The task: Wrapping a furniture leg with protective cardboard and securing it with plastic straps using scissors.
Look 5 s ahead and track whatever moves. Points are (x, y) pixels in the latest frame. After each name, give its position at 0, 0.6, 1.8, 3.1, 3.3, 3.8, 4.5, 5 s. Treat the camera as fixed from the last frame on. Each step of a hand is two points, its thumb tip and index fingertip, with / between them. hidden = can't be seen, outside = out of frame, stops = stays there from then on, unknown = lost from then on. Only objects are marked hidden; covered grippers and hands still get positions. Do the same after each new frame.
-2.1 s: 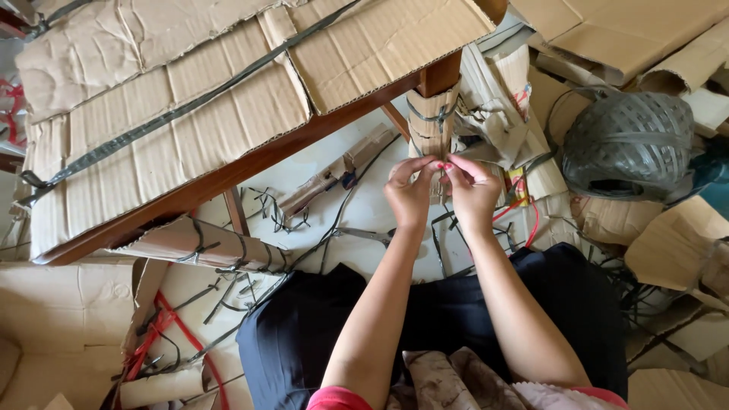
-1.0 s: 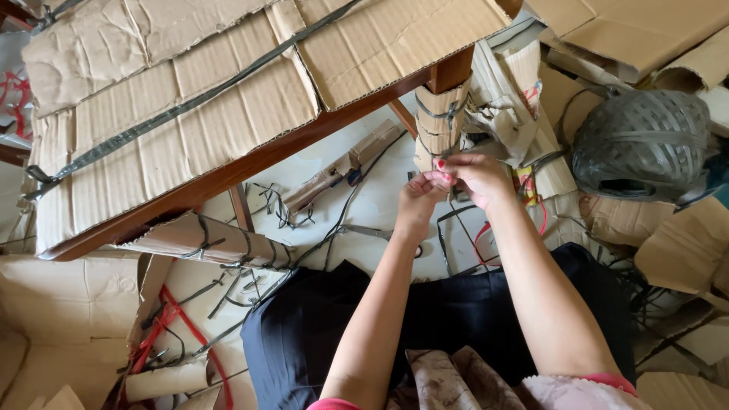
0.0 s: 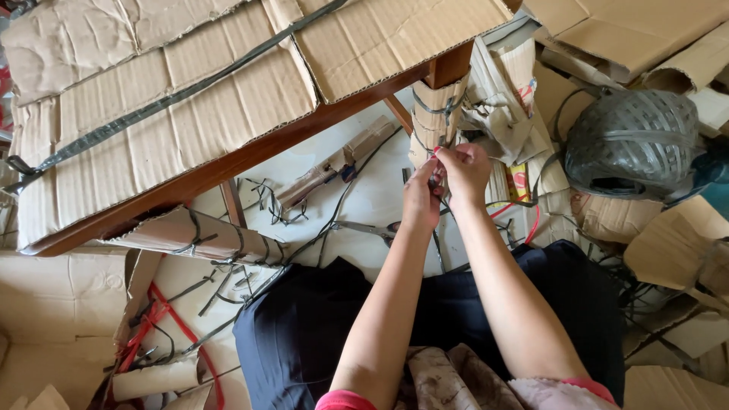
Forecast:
left hand: (434, 156)/(438, 161) (437, 156)/(443, 166) (431, 171)/(435, 171) (438, 161)/(435, 162) (440, 163)/(439, 162) (439, 166)/(438, 163) (421, 154)/(427, 156) (420, 148)/(427, 152)
right hand: (438, 149)/(452, 148) (449, 149)/(448, 153) (453, 157)/(459, 155) (450, 160)/(449, 154) (445, 157)/(448, 155) (453, 154)/(447, 156) (460, 158)/(464, 163) (472, 161)/(470, 156)

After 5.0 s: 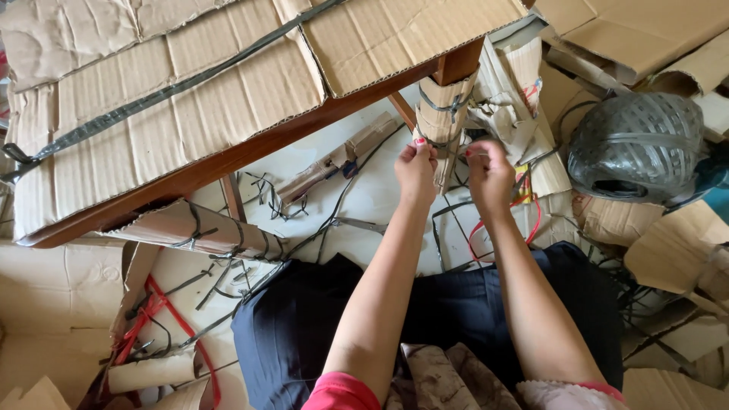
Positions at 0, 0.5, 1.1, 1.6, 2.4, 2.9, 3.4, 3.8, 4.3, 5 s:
black-handled metal scissors: (378, 228) (378, 228) (378, 228) (385, 232) (553, 227) (500, 197) (481, 189) (471, 210) (385, 222) (385, 222)
dark gray plastic strap: (449, 149) (441, 144) (436, 145) (433, 145) (448, 152) (428, 156) (431, 161) (412, 182) (432, 178) (441, 181)
left hand: (420, 139)/(427, 144) (436, 140)/(422, 141) (412, 133)/(410, 136) (382, 192)/(379, 188) (451, 165)/(449, 160) (418, 165)/(432, 171) (431, 166)/(444, 168) (418, 181)/(426, 189) (426, 175)/(426, 173) (416, 147)/(414, 144)
right hand: (473, 153)/(471, 147) (442, 148)/(439, 148) (454, 153)/(449, 152) (394, 236)/(391, 217) (560, 245)/(544, 227) (513, 217)/(507, 211) (493, 199)/(503, 215) (469, 213)/(474, 217) (483, 156)/(444, 185) (450, 146)/(443, 156)

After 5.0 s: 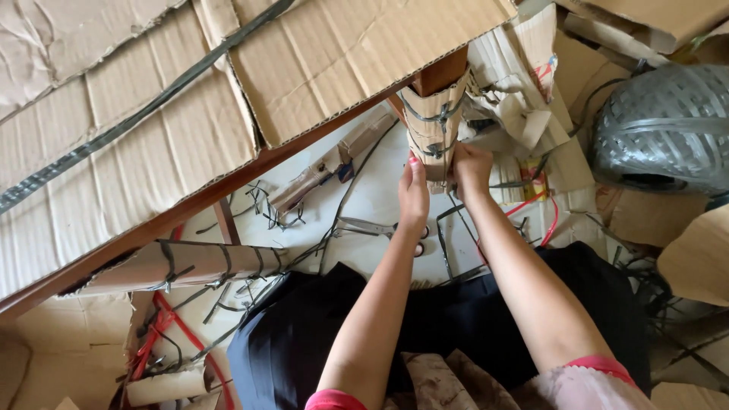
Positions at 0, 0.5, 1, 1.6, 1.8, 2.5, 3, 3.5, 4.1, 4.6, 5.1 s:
dark gray plastic strap: (447, 182) (462, 187) (462, 191) (432, 184) (432, 182) (444, 190) (448, 194) (441, 191) (443, 192) (438, 193) (436, 193)
left hand: (412, 155)/(412, 148) (414, 152)/(423, 151) (407, 149)/(408, 143) (399, 177)/(402, 171) (414, 176)/(414, 167) (440, 192)/(436, 193) (447, 196)/(442, 196) (433, 195)/(426, 187) (443, 193)/(439, 192) (434, 189)/(436, 189) (434, 194)/(437, 201)
right hand: (455, 142)/(447, 155) (447, 145)/(445, 155) (445, 132)/(443, 145) (446, 140)/(441, 156) (445, 151)/(444, 167) (453, 190)/(455, 182) (454, 191)/(455, 184) (445, 198)/(447, 190) (454, 195)/(447, 192) (447, 201)/(440, 197) (436, 185)/(443, 187)

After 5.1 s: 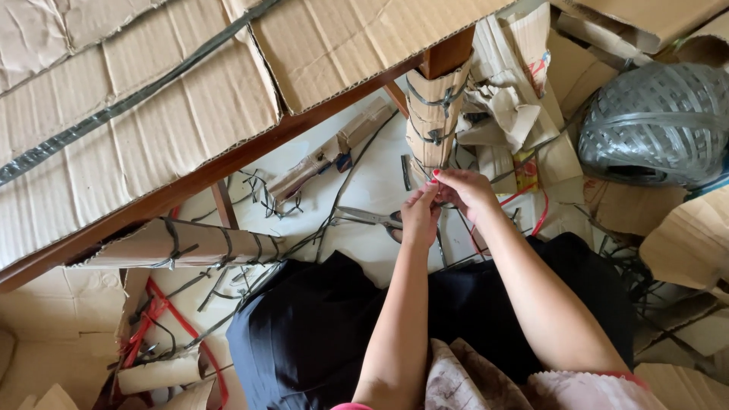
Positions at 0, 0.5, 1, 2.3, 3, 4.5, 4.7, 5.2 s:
left hand: (434, 180)/(437, 187) (433, 177)/(437, 184) (438, 177)/(441, 181) (429, 185)/(424, 179) (445, 184)/(448, 184) (436, 176)/(435, 173) stops
right hand: (436, 173)/(443, 175) (443, 176)/(444, 181) (455, 181)/(453, 181) (454, 171)/(454, 169) (453, 159)/(457, 159) (456, 177)/(453, 172) (446, 186)/(446, 180) (435, 181)/(447, 176)

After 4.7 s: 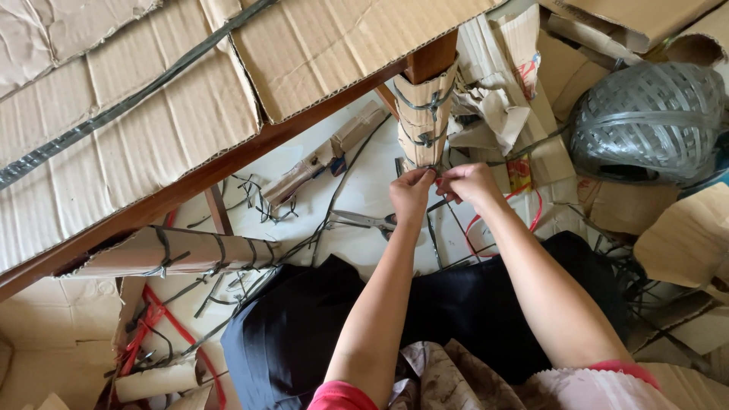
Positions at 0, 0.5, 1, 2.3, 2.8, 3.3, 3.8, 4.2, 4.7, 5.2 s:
black-handled metal scissors: (378, 222) (378, 222) (378, 222) (378, 222) (378, 222) (378, 222) (378, 222) (378, 222) (378, 222) (415, 226)
left hand: (430, 174)/(429, 171) (431, 169)/(431, 174) (432, 171)/(432, 174) (430, 175)/(429, 174) (432, 172)/(434, 170) (421, 168)/(426, 169) (421, 170)/(427, 171) (422, 170)/(428, 173) (443, 173)/(442, 170) (431, 178)/(438, 186)
right hand: (442, 185)/(442, 179) (431, 180)/(442, 175) (433, 173)/(434, 173) (438, 165)/(444, 163) (443, 170)/(448, 162) (442, 167)/(454, 169) (450, 161)/(468, 172) (456, 159)/(469, 163) (434, 234)/(429, 230) (433, 244)/(438, 241)

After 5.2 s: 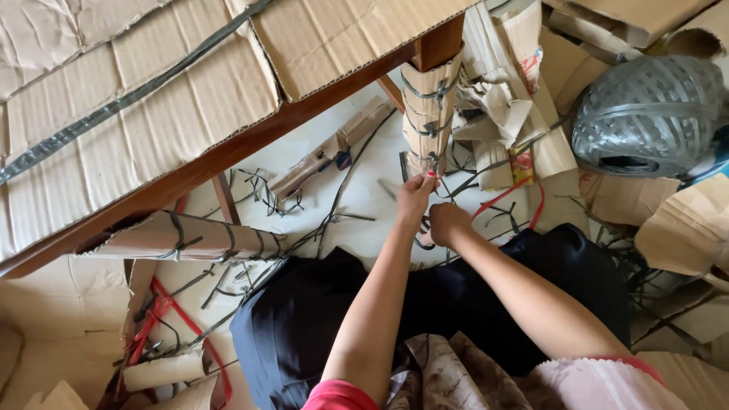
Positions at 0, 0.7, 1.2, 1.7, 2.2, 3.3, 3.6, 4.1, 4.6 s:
black-handled metal scissors: (417, 216) (495, 218) (477, 196) (464, 188) (464, 191) (422, 217) (393, 226) stops
dark gray plastic strap: (434, 166) (430, 169) (426, 170) (426, 175) (427, 175) (466, 261) (429, 209) (433, 171) (442, 168)
left hand: (432, 171)/(439, 178) (423, 179)/(428, 179) (423, 182)/(427, 179) (422, 186)/(429, 180) (421, 184)/(430, 182) (462, 269)/(464, 269) (421, 215)/(423, 214) (434, 184)/(402, 148) (409, 151)/(400, 141)
right hand: (434, 235)/(440, 232) (519, 243)/(519, 239) (499, 218)/(496, 219) (484, 213)/(490, 206) (482, 215)/(489, 212) (435, 226)/(446, 224) (430, 220)/(433, 230) (441, 158)/(438, 157) (444, 155)/(439, 154)

